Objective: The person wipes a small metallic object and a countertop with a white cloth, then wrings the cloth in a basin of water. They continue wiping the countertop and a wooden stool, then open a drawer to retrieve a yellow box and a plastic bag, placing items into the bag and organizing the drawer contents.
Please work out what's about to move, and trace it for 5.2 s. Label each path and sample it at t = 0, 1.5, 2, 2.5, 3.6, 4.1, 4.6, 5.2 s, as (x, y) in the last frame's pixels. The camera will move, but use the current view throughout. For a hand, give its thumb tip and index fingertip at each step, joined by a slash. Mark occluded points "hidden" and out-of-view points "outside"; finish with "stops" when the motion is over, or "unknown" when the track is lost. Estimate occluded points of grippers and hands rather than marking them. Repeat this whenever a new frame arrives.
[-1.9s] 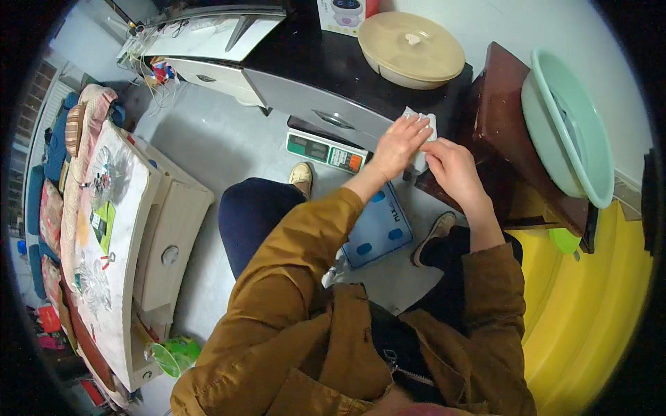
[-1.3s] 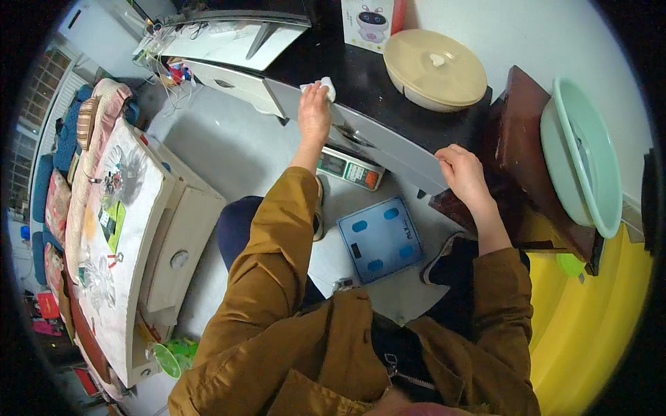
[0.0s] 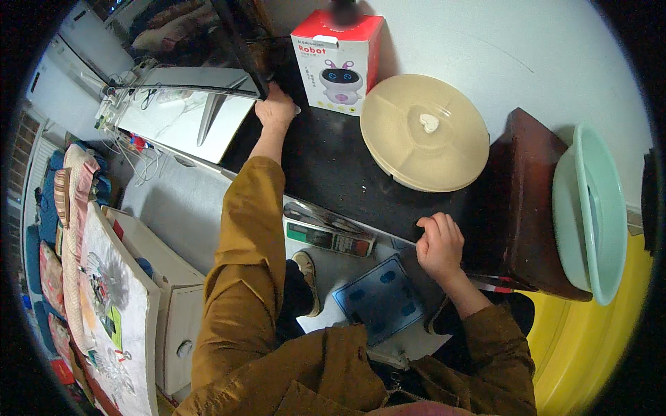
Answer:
white cloth: (296, 109) (396, 310) (414, 330) (427, 318) (401, 311) (412, 341) (412, 328) (415, 333)
small metal valve with dark red knob: (418, 231) (434, 280) (457, 302) hidden (438, 313) (447, 311) (443, 313) (432, 326)
left hand: (282, 97)/(274, 89) (422, 295)/(418, 268) (433, 315)/(434, 290) (430, 299)/(421, 288) (406, 292)/(414, 281) (429, 330)/(433, 313) (428, 313)/(427, 307) (431, 313)/(425, 308)
right hand: (429, 235)/(425, 224) (439, 294)/(438, 265) (467, 308)/(454, 284) (433, 323)/(438, 307) (449, 319)/(437, 297) (455, 317)/(446, 295) (438, 324)/(441, 296) (434, 331)/(443, 311)

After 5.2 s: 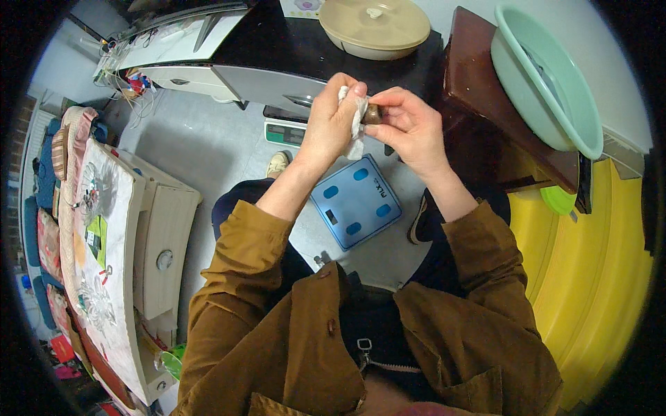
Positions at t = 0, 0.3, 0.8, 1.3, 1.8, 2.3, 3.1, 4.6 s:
white cloth: (355, 120) (434, 310) (359, 108) (360, 131) (362, 130) (380, 124) (377, 120) (350, 104)
small metal valve with dark red knob: (370, 113) (408, 96) (393, 99) (375, 122) (373, 127) (393, 118) (393, 116) (394, 110)
left hand: (360, 86)/(360, 93) (507, 293)/(485, 202) (361, 80)/(358, 83) (369, 91)/(380, 101) (373, 89)/(379, 95) (389, 99)/(382, 98) (388, 97)/(388, 93) (335, 69)/(374, 60)
right hand: (374, 121)/(377, 96) (405, 105)/(407, 84) (395, 111)/(393, 85) (376, 137)/(376, 110) (375, 135)/(375, 116) (391, 126)/(395, 107) (389, 124)/(394, 106) (399, 119)/(397, 96)

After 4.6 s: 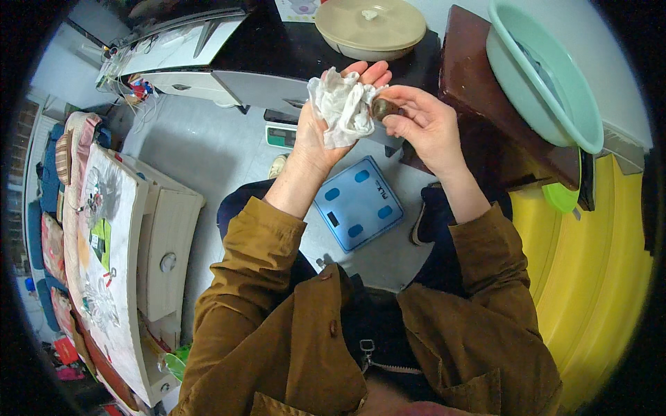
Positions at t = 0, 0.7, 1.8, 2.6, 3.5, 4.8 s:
white cloth: (341, 105) (359, 117) (315, 139) (328, 98) (241, 92) (246, 97)
small metal valve with dark red knob: (384, 109) (393, 97) (390, 107) (385, 108) (378, 79) (375, 78)
left hand: (325, 72)/(363, 61) (349, 88)/(371, 90) (307, 121)/(312, 119) (345, 107)/(325, 95) (242, 90)/(236, 89) (254, 92)/(245, 95)
right hand: (390, 118)/(386, 96) (400, 101)/(385, 84) (399, 104)/(394, 97) (393, 105)/(389, 98) (379, 85)/(380, 74) (376, 81)/(375, 70)

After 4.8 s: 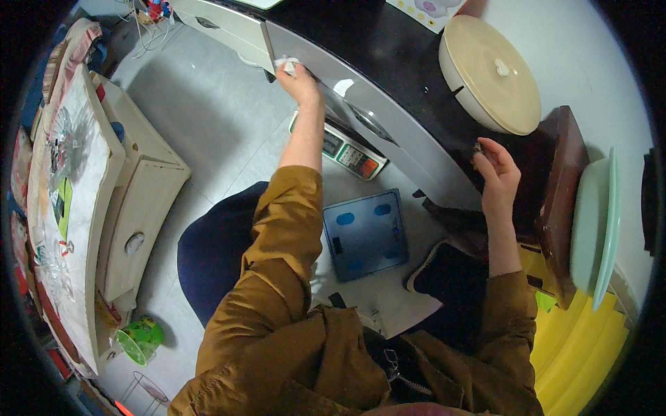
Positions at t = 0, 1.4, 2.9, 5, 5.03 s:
white cloth: (288, 67) (364, 116) (339, 107) (412, 157) (417, 158)
small metal valve with dark red knob: (478, 150) (492, 179) (482, 151) (556, 208) (557, 210)
left hand: (301, 66)/(288, 63) (374, 126)/(372, 120) (333, 108)/(325, 102) (418, 156)/(407, 150) (418, 151)/(406, 147)
right hand: (479, 156)/(482, 140) (494, 187)/(496, 168) (486, 149)/(485, 142) (564, 215)/(562, 196) (566, 217)/(564, 199)

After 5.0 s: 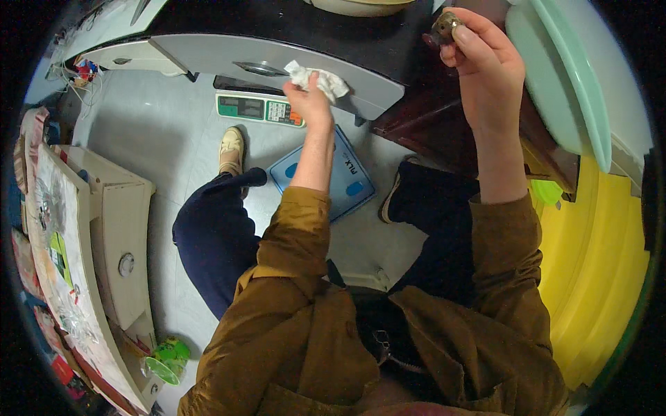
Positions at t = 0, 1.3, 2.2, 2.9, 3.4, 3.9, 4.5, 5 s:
white cloth: (319, 81) (265, 87) (245, 106) (243, 111) (247, 90) (266, 25) (541, 120) (527, 121)
small metal valve with dark red knob: (442, 29) (375, 30) (368, 57) hidden hidden hidden hidden hidden
grey drawer with metal handle: (268, 69) (268, 69) (257, 99) (254, 102) (259, 82) (267, 88) stops
left hand: (315, 74)/(305, 76) (253, 81)/(259, 79) (248, 94)/(246, 91) (247, 100)/(245, 100) (251, 86)/(251, 83) outside (546, 114)/(540, 97) (516, 117)/(520, 106)
right hand: (456, 28)/(447, 16) (387, 34)/(376, 19) (368, 67)/(366, 50) (353, 86)/(348, 76) (342, 110)/(336, 97) (399, 107)/(398, 84) (515, 196)/(512, 180) (628, 219)/(630, 206)

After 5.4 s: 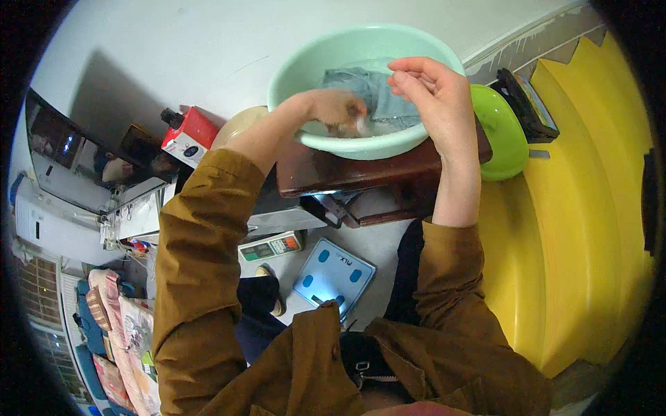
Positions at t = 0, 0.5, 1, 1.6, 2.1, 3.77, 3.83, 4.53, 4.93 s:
white cloth: (357, 121) (355, 62) (357, 42) (355, 54) (353, 65) (334, 60) (340, 63) (348, 67) (351, 69)
left hand: (355, 123)/(365, 120) (345, 35)/(353, 38) (349, 34)/(340, 21) (392, 31)/(398, 35) (309, 18)/(317, 32) (312, 43)/(334, 40) (321, 44)/(335, 37) (374, 41)/(374, 42) (344, 60)/(344, 58)
right hand: (399, 76)/(394, 68) (391, 39)/(387, 44) (353, 19)/(344, 28) (389, 5)/(373, 23) (337, 45)/(332, 53) (324, 31)/(319, 41) (327, 35)/(322, 43) (379, 14)/(367, 31) (347, 40)/(344, 55)

